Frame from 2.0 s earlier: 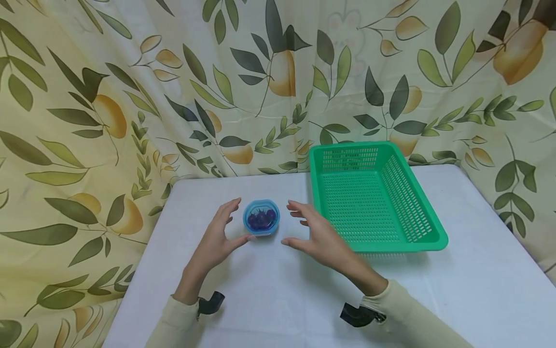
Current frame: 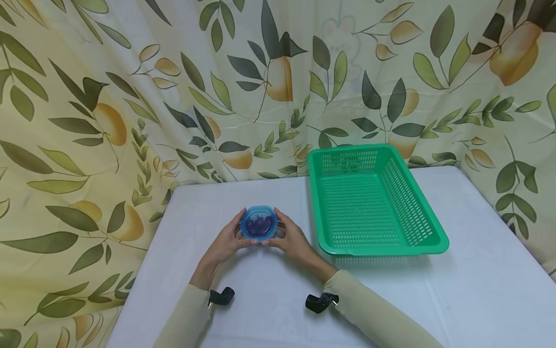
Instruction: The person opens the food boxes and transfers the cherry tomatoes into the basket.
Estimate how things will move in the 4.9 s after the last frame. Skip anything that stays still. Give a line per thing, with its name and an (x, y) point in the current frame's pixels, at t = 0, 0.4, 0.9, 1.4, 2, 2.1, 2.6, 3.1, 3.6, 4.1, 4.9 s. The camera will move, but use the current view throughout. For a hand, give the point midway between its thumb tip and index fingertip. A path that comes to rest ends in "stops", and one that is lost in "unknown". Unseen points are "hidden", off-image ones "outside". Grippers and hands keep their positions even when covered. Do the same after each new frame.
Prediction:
blue plastic lid: (259, 222) (259, 223) (259, 223) (259, 223) (259, 224) (259, 223) (258, 222) (257, 222) (257, 223) (255, 219) (255, 211)
left hand: (262, 224) (263, 224) (263, 224) (263, 225) (263, 224) (263, 225) (262, 224) (258, 222) (259, 225) (257, 221) (255, 209)
right hand: (279, 225) (278, 225) (279, 224) (279, 225) (279, 224) (278, 223) (278, 223) (277, 224) (276, 224) (275, 220) (280, 208)

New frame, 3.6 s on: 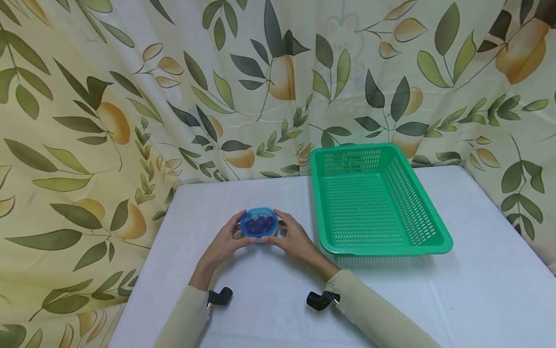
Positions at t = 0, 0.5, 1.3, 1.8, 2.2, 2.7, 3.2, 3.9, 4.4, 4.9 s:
blue plastic lid: (259, 222) (257, 218) (257, 210) (257, 199) (258, 196) (261, 191) (262, 192) (260, 201) stops
left hand: (261, 224) (259, 220) (257, 208) (254, 200) (253, 196) (255, 189) (249, 188) (247, 189) (247, 197) (252, 208)
right hand: (278, 223) (278, 219) (282, 207) (282, 202) (282, 195) (288, 191) (298, 187) (296, 190) (287, 200) (283, 202)

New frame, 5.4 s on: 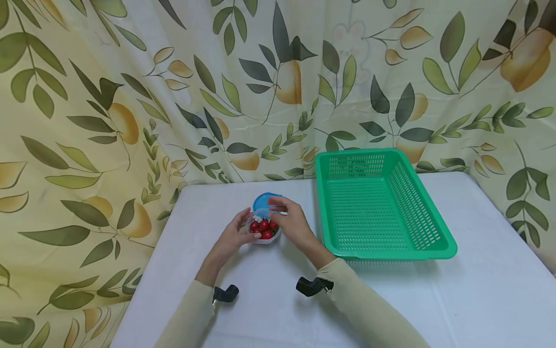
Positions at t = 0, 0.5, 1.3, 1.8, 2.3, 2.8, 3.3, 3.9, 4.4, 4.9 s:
red cherry tomato: (263, 225) (263, 225) (263, 225) (263, 225) (263, 225) (261, 228) (260, 225) (257, 221) (258, 211) (274, 209)
right hand: (277, 206) (269, 211) (275, 221) (273, 227) (272, 227) (273, 227) (272, 226) (267, 221) (270, 215) (285, 212)

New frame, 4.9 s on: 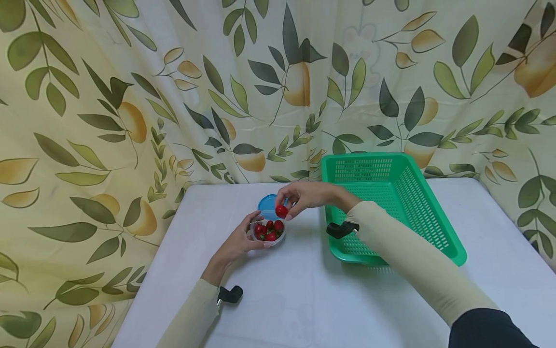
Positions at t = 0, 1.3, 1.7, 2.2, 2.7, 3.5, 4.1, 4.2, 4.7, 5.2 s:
red cherry tomato: (281, 211) (346, 201) (362, 200) (377, 215) stops
right hand: (291, 214) (353, 204) (369, 203) (376, 196) (350, 198) (311, 208) (296, 218) (294, 219) (284, 228) (281, 234)

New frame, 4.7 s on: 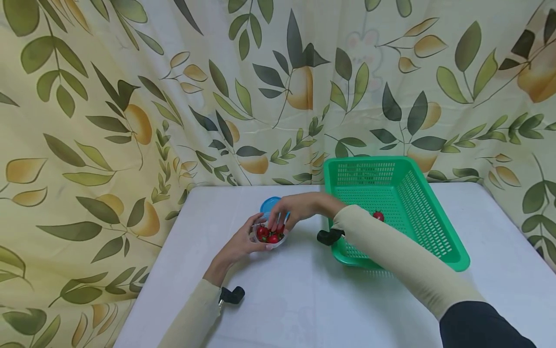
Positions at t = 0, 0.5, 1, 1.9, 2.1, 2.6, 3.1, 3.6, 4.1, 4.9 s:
red cherry tomato: (274, 239) (274, 239) (273, 239) (272, 238) (272, 238) (272, 235) (272, 232) (273, 230) (279, 227) (290, 228)
right hand: (286, 230) (283, 236) (282, 239) (281, 240) (281, 241) (281, 237) (281, 233) (282, 232) (287, 230) (299, 231)

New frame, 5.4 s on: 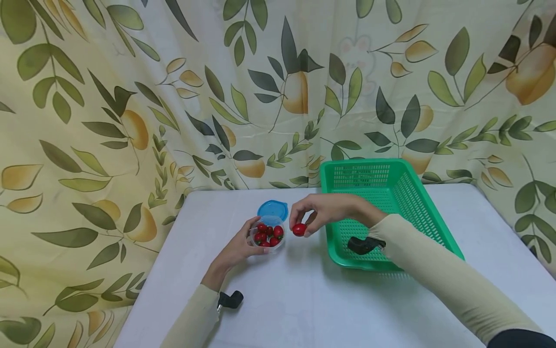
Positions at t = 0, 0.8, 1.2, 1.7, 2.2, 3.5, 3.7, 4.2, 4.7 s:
red cherry tomato: (299, 229) (325, 221) (336, 218) (351, 212) (359, 209) (360, 220) stops
right hand: (307, 231) (333, 223) (345, 220) (358, 215) (367, 210) (350, 207) (340, 208) (319, 213) (302, 219)

